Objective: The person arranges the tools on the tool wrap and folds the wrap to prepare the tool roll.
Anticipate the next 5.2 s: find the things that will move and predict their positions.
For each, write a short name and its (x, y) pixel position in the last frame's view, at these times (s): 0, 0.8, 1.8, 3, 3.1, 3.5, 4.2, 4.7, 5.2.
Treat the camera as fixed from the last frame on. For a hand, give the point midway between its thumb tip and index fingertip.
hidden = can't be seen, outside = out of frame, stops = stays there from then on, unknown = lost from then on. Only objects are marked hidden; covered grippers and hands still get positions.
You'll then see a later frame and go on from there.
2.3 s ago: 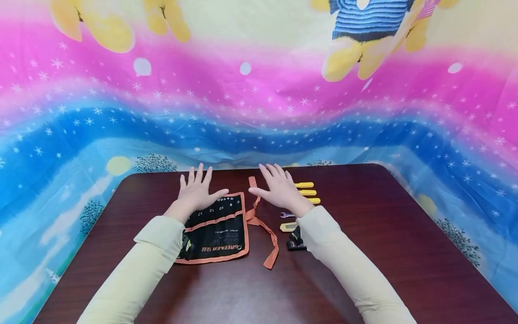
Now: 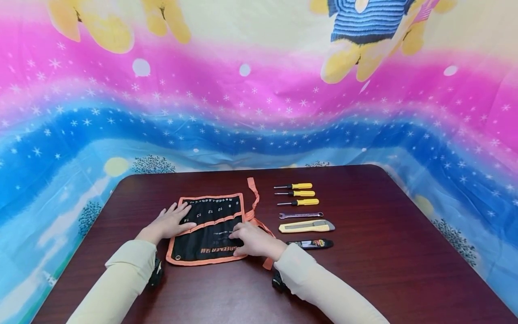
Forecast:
black tool wrap with orange trim: (209, 229) (206, 231) (209, 238) (215, 237) (216, 237) (219, 234) (223, 232) stops
left hand: (195, 216) (187, 226) (185, 237) (194, 248) (197, 246) (201, 244) (207, 244) stops
right hand: (233, 248) (234, 244) (242, 233) (244, 234) (245, 233) (248, 230) (250, 231) stops

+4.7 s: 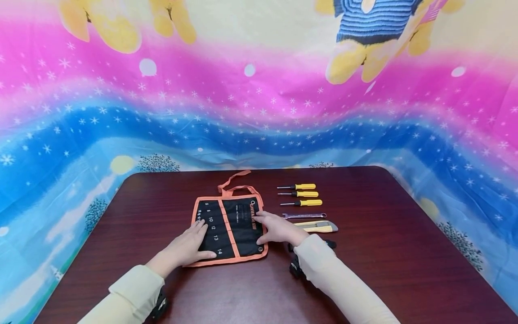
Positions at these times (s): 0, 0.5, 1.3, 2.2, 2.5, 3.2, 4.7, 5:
black spare blade case: (329, 244) (329, 244) (329, 244) (329, 244) (329, 244) (329, 244) (314, 252) (313, 251)
right hand: (256, 230) (256, 233) (255, 234) (282, 216) (292, 217) (314, 234) (322, 248) (322, 247)

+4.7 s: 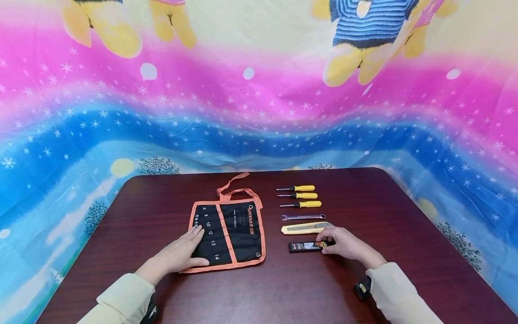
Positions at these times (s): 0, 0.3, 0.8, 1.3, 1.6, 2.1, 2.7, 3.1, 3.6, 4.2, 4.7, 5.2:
black spare blade case: (310, 247) (310, 246) (298, 240) (273, 241) (262, 245) (258, 248) (257, 247) (255, 249) (254, 252) (244, 255) (240, 256) (238, 257)
right hand: (321, 248) (321, 248) (311, 243) (285, 243) (275, 245) (268, 249) (267, 249) (266, 252) (262, 254) (250, 257) (241, 258) (235, 258)

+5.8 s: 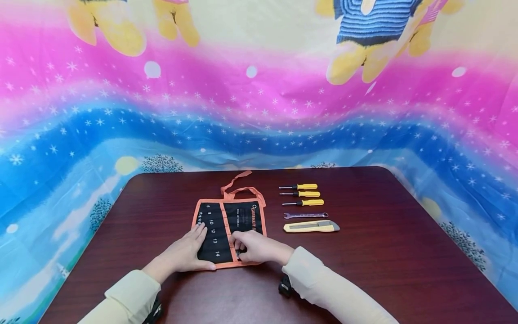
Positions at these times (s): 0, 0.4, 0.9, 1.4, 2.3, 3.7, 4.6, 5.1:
right hand: (236, 252) (238, 253) (248, 239) (265, 219) (306, 206) (326, 227) stops

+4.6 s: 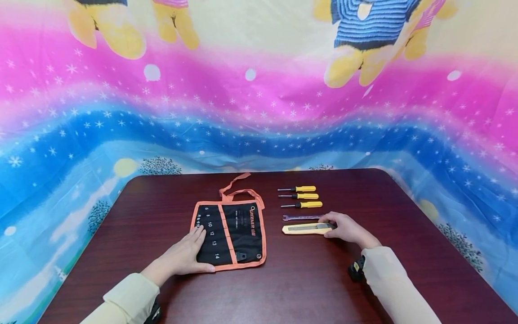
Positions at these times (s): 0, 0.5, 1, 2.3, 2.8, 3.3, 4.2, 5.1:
yellow utility knife: (310, 229) (309, 229) (300, 223) (265, 229) (260, 234) (257, 237) (246, 239) (241, 241)
right hand: (324, 230) (324, 231) (315, 226) (282, 231) (276, 235) (271, 237) (254, 241) (242, 244)

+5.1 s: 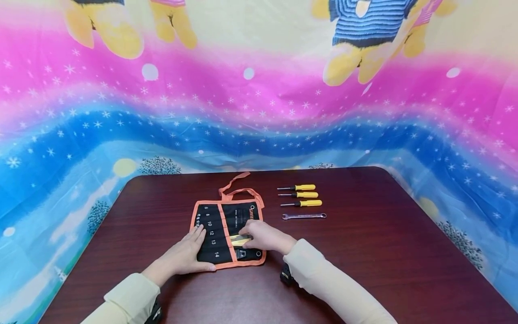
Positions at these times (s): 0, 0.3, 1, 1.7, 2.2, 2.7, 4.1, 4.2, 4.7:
right hand: (241, 243) (239, 243) (240, 241) (271, 204) (294, 201) (310, 206) (322, 218) stops

